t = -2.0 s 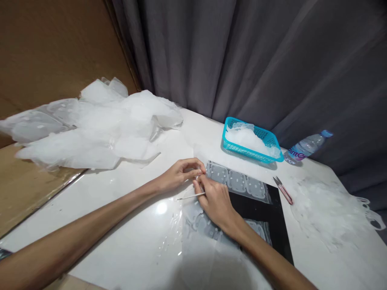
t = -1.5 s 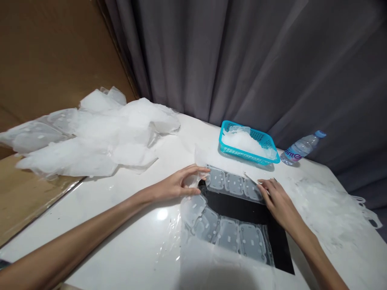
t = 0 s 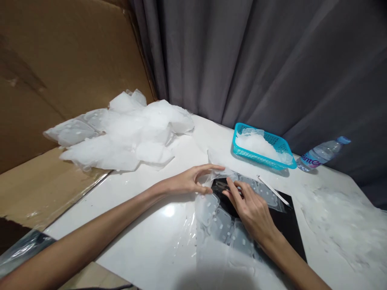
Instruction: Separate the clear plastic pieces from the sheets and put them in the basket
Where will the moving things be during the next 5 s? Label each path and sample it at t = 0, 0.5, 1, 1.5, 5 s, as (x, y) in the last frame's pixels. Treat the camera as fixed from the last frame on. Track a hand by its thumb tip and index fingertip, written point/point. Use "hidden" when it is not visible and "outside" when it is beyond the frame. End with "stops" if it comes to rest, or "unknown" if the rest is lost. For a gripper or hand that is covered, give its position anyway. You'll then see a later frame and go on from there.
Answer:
red thread snips: (227, 188) (213, 182) (214, 182) (212, 182) (266, 199)
clear molded plastic sheet section: (229, 230) (226, 230) (226, 231) (226, 233) (169, 159)
left hand: (215, 193)/(226, 170) (214, 192)/(224, 168) (214, 192)/(224, 168) (213, 192)/(224, 169) (184, 153)/(177, 149)
right hand: (226, 192)/(225, 178) (217, 188)/(212, 171) (220, 191)/(217, 174) (217, 188)/(206, 173) (268, 202)/(265, 200)

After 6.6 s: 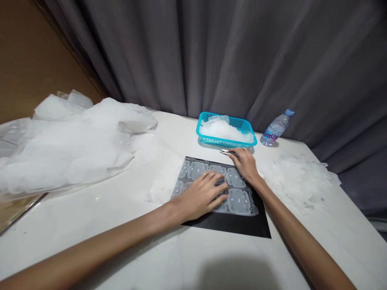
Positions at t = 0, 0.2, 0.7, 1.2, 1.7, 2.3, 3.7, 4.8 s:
white craft knife: hidden hidden (253, 163) (256, 162) (253, 163) (292, 173) (267, 191) (299, 143)
clear plastic piece: hidden hidden (241, 177) (241, 177) (241, 177) (241, 177) (241, 177) (274, 126)
left hand: (227, 199)/(226, 192) (241, 205)/(245, 189) (241, 190)/(240, 178) (246, 195)/(243, 173) (246, 194)/(242, 170) (245, 195)/(243, 171) (247, 197)/(245, 172) (245, 193)/(236, 156)
right hand: (230, 154)/(228, 152) (230, 153)/(227, 152) (252, 167)/(254, 166) (258, 168)/(260, 168) (260, 173)/(260, 179) (270, 174)/(277, 176) (248, 186)/(247, 189) (288, 130)/(281, 131)

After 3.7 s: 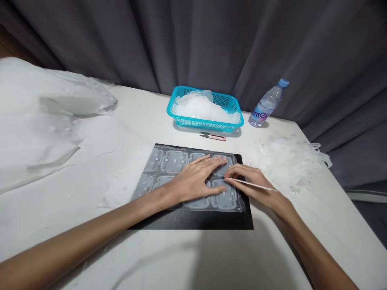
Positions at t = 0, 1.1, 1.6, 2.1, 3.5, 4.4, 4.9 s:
white craft knife: (249, 184) (289, 123) (271, 187) (246, 187) (242, 183) (225, 184) (221, 188)
clear plastic piece: (223, 166) (262, 105) (213, 163) (212, 160) (198, 130) hidden hidden
left hand: (227, 190)/(227, 161) (225, 186)/(215, 143) (213, 156)/(215, 163) (208, 150)/(214, 157) (205, 137)/(205, 134) (201, 190)/(200, 162) (200, 190)/(199, 162)
right hand: (228, 179)/(227, 182) (277, 108)/(269, 110) (229, 174)/(222, 163) (224, 173)/(223, 174) (228, 165)/(224, 163) (202, 180)/(202, 182) (204, 182)/(201, 186)

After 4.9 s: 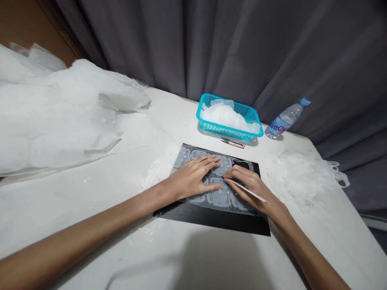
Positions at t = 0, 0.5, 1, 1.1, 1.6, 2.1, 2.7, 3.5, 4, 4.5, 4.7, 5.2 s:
white craft knife: (246, 189) (243, 191) (278, 148) (273, 151) (259, 160) (231, 160) (238, 155) (238, 162) (242, 162) (243, 160) (242, 161) (273, 124)
clear plastic piece: (221, 165) (221, 165) (249, 133) (239, 138) (207, 164) (207, 165) (209, 168) (209, 166) (210, 166) (212, 166) (212, 166) (243, 113)
left hand: (223, 188)/(221, 163) (223, 189)/(221, 158) (220, 189)/(221, 155) (220, 182)/(219, 155) (215, 162)/(213, 163) (214, 161)/(214, 164) (214, 156)/(215, 164) (212, 153)/(218, 162) (211, 153)/(221, 162) (210, 154)/(222, 162) (211, 154)/(221, 165) (201, 169)/(204, 157)
right hand: (229, 181)/(225, 184) (224, 181)/(216, 175) (263, 131)/(257, 134) (253, 136)/(247, 140) (242, 142)/(228, 151) (215, 157)/(216, 162) (230, 151)/(228, 145) (221, 156)/(220, 160) (222, 164)/(221, 162) (224, 158)/(225, 160) (223, 158)/(224, 161) (274, 100)/(263, 114)

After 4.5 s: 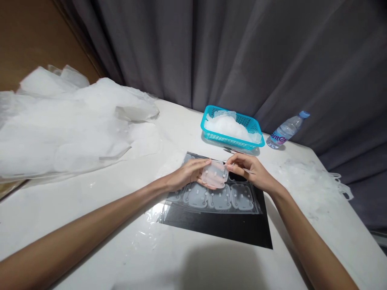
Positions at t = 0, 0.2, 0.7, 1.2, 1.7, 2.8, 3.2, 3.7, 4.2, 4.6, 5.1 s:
white craft knife: (244, 169) (244, 170) (274, 135) (226, 183) (228, 190) (228, 199) (232, 204) (275, 157) (246, 173) (235, 180) (238, 177)
clear molded plastic sheet: (215, 195) (215, 195) (210, 193) (209, 195) (212, 196) (211, 199) (210, 198) (209, 196) (208, 200) stops
clear plastic piece: (215, 174) (215, 174) (245, 124) stops
clear plastic piece: hidden hidden (201, 168) (201, 168) (201, 168) (201, 168) (202, 169) (249, 137) (195, 174) stops
left hand: (214, 162)/(225, 171) (214, 162)/(223, 173) (205, 176)/(207, 165) (201, 191)/(204, 170) (206, 193)/(207, 174) (209, 195)/(206, 174) (207, 194)/(204, 157) (200, 171)/(206, 173) (200, 167)/(203, 174) (198, 167)/(205, 176) (194, 166)/(199, 178)
right hand: (227, 166)/(227, 168) (226, 167)/(227, 169) (275, 113)/(264, 124) (204, 179)/(206, 177) (208, 186)/(208, 189) (208, 188)/(208, 189) (210, 179)/(202, 177) (248, 144)/(244, 148) (223, 156)/(216, 166) (209, 171)/(210, 177) (210, 172)/(212, 178)

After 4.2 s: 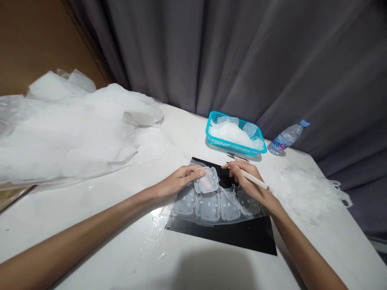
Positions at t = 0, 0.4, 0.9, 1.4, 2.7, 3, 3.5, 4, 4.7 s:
white craft knife: (253, 179) (242, 186) (245, 183) (275, 155) (240, 201) (230, 197) (224, 193) (221, 195) (221, 203)
left hand: (209, 172)/(211, 179) (207, 173)/(213, 181) (203, 171)/(207, 183) (195, 195)/(203, 181) (201, 199)/(206, 171) stops
right hand: (231, 162)/(223, 172) (217, 176)/(217, 182) (218, 178)/(219, 183) (271, 140)/(264, 143) (215, 195)/(207, 190) (210, 192)/(207, 188) (207, 190)/(206, 193) (204, 190)/(202, 191) (202, 190)/(202, 189)

